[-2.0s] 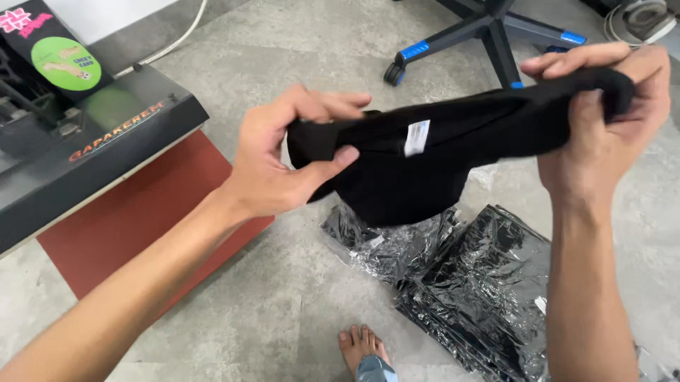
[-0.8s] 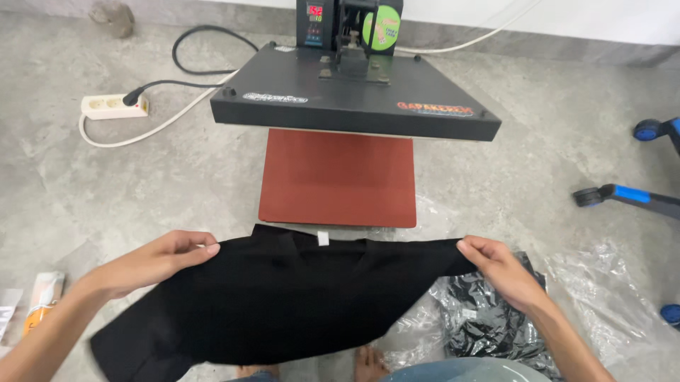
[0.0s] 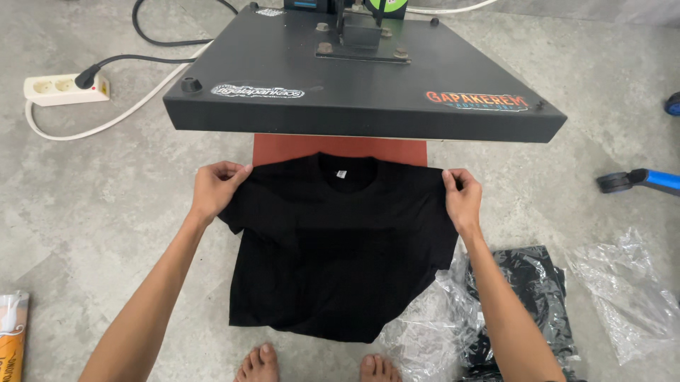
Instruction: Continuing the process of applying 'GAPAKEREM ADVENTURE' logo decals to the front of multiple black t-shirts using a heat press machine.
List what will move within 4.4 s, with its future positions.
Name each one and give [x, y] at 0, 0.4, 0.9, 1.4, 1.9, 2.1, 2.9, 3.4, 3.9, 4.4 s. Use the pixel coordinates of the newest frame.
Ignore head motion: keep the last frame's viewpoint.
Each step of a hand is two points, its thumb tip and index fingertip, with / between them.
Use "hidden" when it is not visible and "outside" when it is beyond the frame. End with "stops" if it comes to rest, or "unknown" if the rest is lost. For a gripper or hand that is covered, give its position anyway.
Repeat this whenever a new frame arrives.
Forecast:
black t-shirt: [338, 249] [339, 243] [332, 222] [336, 221] [334, 223] [338, 220] [339, 226] [340, 225] [337, 221] [333, 220]
empty clear plastic bag: [430, 324] [430, 324] [430, 324] [430, 324] [430, 324] [430, 324] [430, 324] [430, 324] [453, 292] [617, 261]
left hand: [255, 173]/[249, 176] [250, 174]/[247, 176] [255, 137]/[253, 143] [256, 127]/[248, 111] [252, 122]/[246, 116] [249, 136]/[239, 135] [251, 220]/[245, 219] [236, 225]/[232, 229] [240, 228]/[242, 230] [245, 230]/[247, 232]
right hand: [449, 177]/[444, 182] [449, 165]/[441, 170] [439, 141]/[434, 147] [437, 131]/[439, 124] [430, 129]/[433, 129] [448, 141]/[452, 142] [436, 229]/[441, 229] [449, 241]/[453, 240] [426, 315]/[449, 281] [642, 273]/[662, 268]

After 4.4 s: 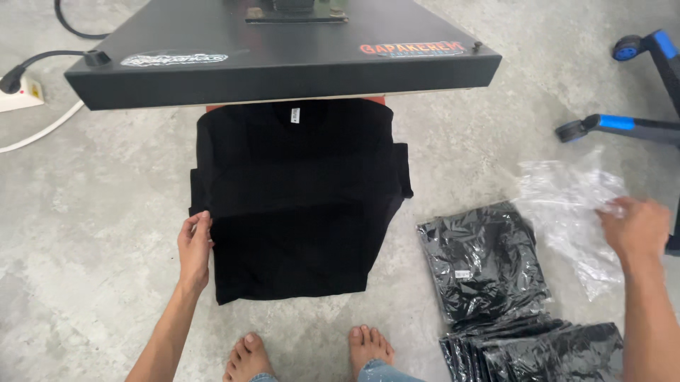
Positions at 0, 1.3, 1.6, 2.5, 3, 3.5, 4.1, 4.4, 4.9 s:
black t-shirt: [297, 198] [301, 194] [301, 194] [298, 190] [301, 194] [299, 196] [300, 194] [274, 190] [274, 190]
empty clear plastic bag: [568, 202] [559, 214] stops
left hand: [206, 219]/[210, 222] [205, 214]/[205, 222] [176, 136]/[182, 131] [199, 103]/[192, 90] [180, 115]/[177, 123] [208, 200]/[216, 212] [197, 196]/[194, 212] [238, 162]/[220, 129] [209, 222]/[178, 194]
right hand: [593, 210]/[609, 202] [401, 193]/[401, 206] [396, 114]/[393, 111] [385, 88]/[398, 79] [400, 120]/[403, 122] [393, 187]/[386, 194] [402, 178]/[400, 186] [364, 142]/[372, 120] [254, 189]/[248, 160]

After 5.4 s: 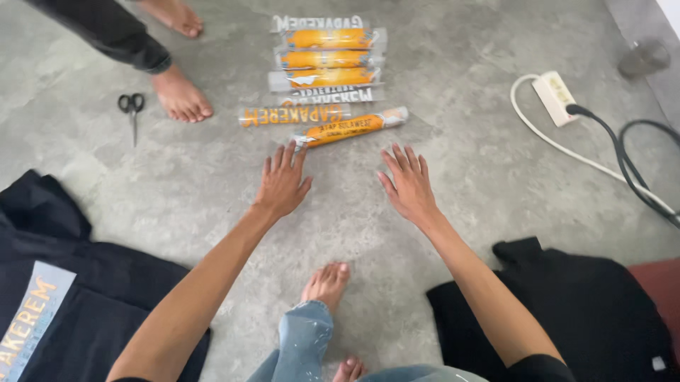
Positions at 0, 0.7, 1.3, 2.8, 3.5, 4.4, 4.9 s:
GAPAKEREM ADVENTURE logo decal: [294, 115] [290, 110] [379, 145] outside outside stops
left hand: [313, 184]/[307, 150] [255, 111]/[240, 118] [406, 140]/[420, 137] [596, 337]/[602, 330] [546, 355]/[582, 345] [546, 358]/[580, 335] [546, 359]/[580, 327]
right hand: [379, 180]/[382, 158] [332, 100]/[341, 111] [414, 160]/[449, 125] outside outside outside outside

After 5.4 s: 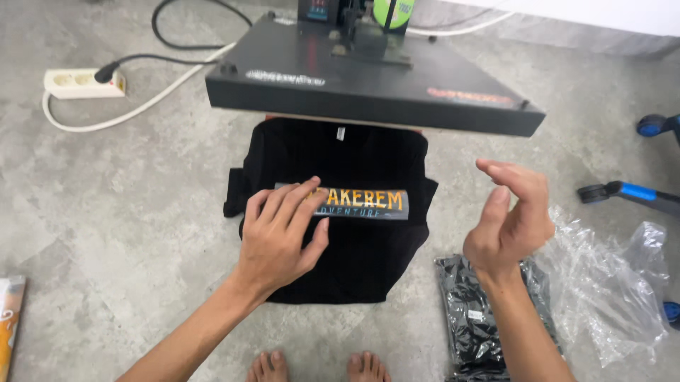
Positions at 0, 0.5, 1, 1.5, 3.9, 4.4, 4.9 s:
heat press upper plate with handle: [370, 72] [370, 72] [371, 77] [379, 98] [357, 100] [363, 91] [358, 99]
left hand: [329, 226]/[328, 198] outside outside outside [398, 287]/[402, 259] [372, 230]/[369, 196] [388, 253]/[370, 208]

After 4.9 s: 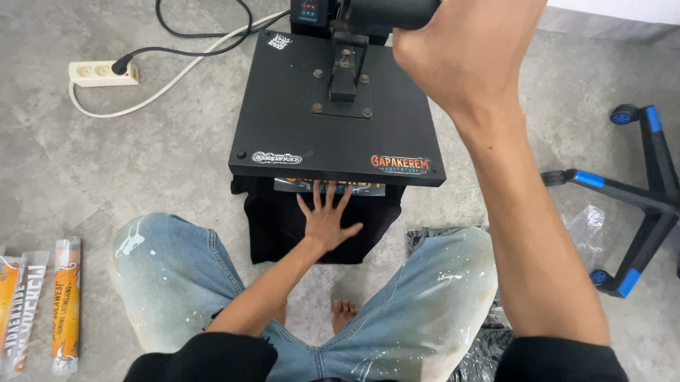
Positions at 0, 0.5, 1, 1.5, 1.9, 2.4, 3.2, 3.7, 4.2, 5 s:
black t-shirt: [313, 218] [313, 218] [313, 218] [313, 218] [313, 218] [313, 218] [313, 218] [313, 218] [313, 218] [322, 197]
heat press upper plate with handle: [337, 117] [334, 120] [332, 120] [330, 124] [329, 121] [339, 113] [352, 103] stops
left hand: [362, 233]/[351, 196] [381, 238]/[369, 216] [370, 226]/[368, 192] [373, 235]/[368, 193] [419, 201]/[402, 127] unknown

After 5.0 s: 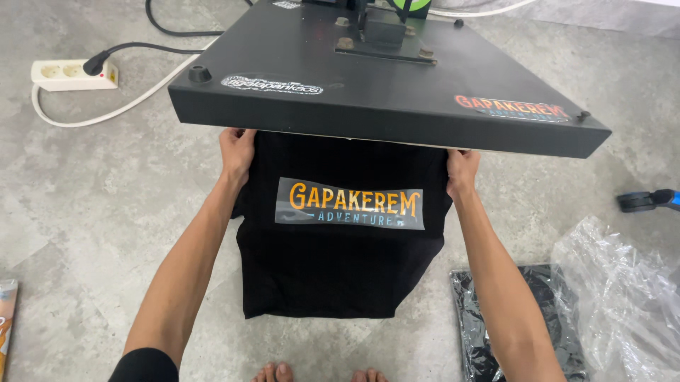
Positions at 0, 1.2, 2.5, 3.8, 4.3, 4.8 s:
left hand: [261, 113]/[265, 128] [251, 212]/[257, 216] [314, 254]/[304, 217] [309, 259]/[303, 222] [302, 240]/[278, 202] [304, 239]/[279, 201]
right hand: [445, 139]/[445, 138] [444, 217]/[434, 218] [389, 246]/[398, 218] [392, 247]/[404, 220] [407, 240]/[429, 212] [402, 241]/[425, 211]

